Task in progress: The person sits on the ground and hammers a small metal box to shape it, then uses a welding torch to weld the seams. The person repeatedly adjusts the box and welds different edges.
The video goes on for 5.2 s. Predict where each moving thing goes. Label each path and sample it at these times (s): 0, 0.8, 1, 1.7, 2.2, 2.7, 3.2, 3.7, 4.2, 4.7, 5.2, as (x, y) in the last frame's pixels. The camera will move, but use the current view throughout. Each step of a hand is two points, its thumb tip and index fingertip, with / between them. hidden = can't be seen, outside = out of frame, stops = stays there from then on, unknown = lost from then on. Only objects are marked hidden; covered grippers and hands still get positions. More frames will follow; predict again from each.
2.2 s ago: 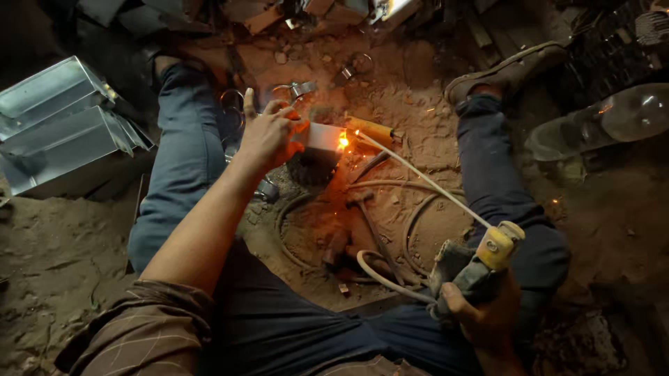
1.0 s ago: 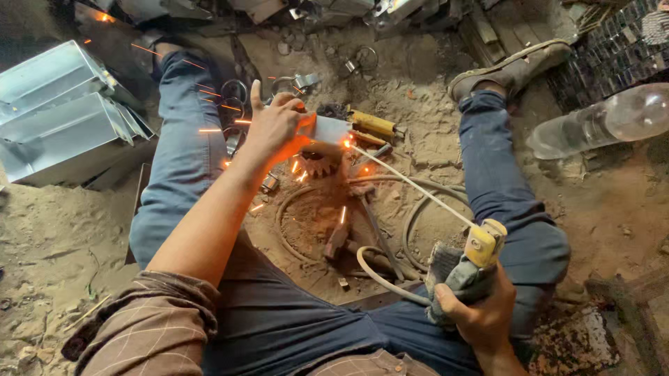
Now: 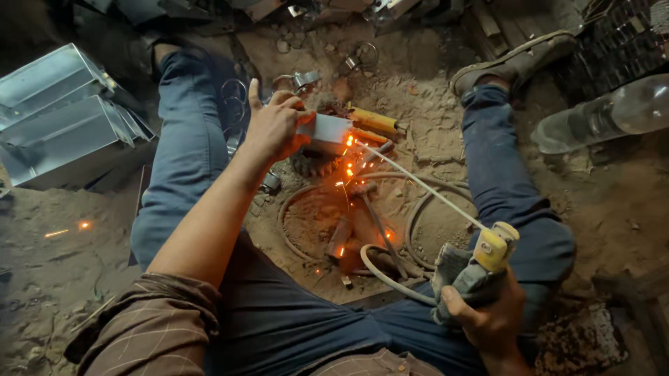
small silver metal box: (317, 127) (318, 129) (318, 130) (319, 132) (316, 131) (314, 129) (312, 138) (308, 138) (313, 129) (307, 140) (310, 141)
yellow welding electrode holder with rod: (484, 263) (479, 261) (498, 271) (480, 264) (479, 262) (496, 255) (487, 250) (488, 253) (491, 251) (483, 263) (476, 264)
left hand: (304, 144)/(312, 118) (309, 124)/(311, 119) (308, 137)/(312, 117) (304, 144)/(313, 121) (310, 145)/(310, 118) (305, 141)/(308, 119) (301, 159)/(306, 132) (312, 142)/(309, 130) (306, 116)/(303, 120) (304, 149)/(304, 129) (303, 153)/(303, 131)
right hand: (449, 289)/(472, 261) (443, 290)/(467, 263) (445, 291)/(470, 263) (446, 290)/(468, 260) (444, 289)/(468, 261) (456, 273)/(482, 250) (450, 268)/(469, 245) (449, 273)/(468, 249) (451, 271)/(472, 248) (447, 287)/(467, 264) (442, 289)/(457, 268)

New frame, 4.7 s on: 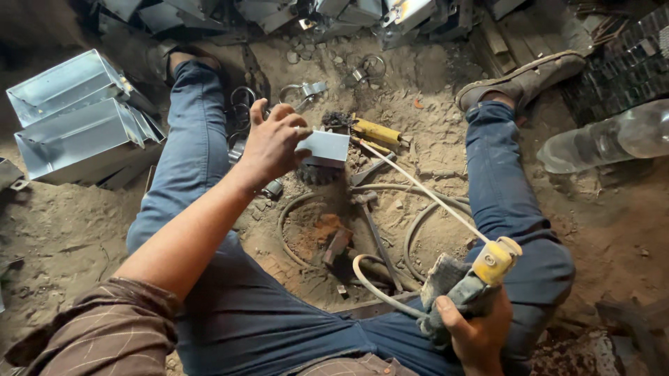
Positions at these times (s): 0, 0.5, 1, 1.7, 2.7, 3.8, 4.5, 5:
yellow welding electrode holder with rod: (482, 276) (475, 277) (476, 279) (470, 274) (474, 275) (481, 276) (470, 268) (467, 265)
left hand: (308, 155)/(309, 135) (307, 159)/(308, 137) (309, 158)/(307, 133) (309, 159)/(298, 152) (308, 157)/(296, 151) (307, 161)/(295, 153) (309, 180)/(304, 164) (308, 181)/(308, 165)
right hand: (443, 299)/(466, 277) (439, 301)/(456, 280) (439, 301)/(458, 281) (438, 302)/(453, 274) (442, 300)/(458, 276) (447, 299)/(466, 276) (436, 291)/(454, 271) (434, 290)/(451, 269)

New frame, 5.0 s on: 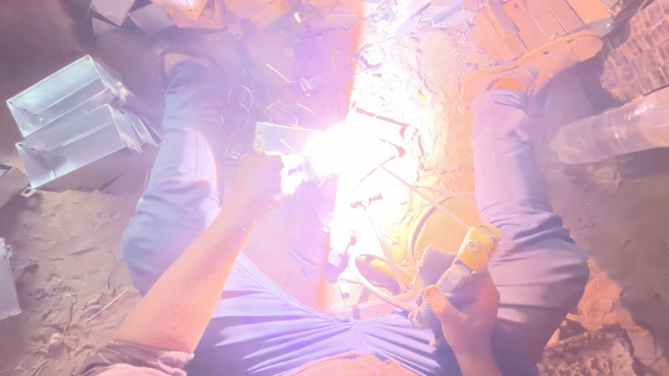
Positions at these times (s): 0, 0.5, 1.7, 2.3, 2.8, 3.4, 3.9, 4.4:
yellow welding electrode holder with rod: (467, 264) (480, 261) (467, 254) (469, 251) (474, 253) (467, 253) (465, 251) (476, 255)
right hand: (432, 290)/(450, 268) (438, 284)/(459, 266) (432, 279)/(453, 257) (433, 277)/(458, 250) (436, 277)/(456, 258) (430, 279)/(451, 255) (429, 276)/(450, 251) (436, 276)/(459, 255)

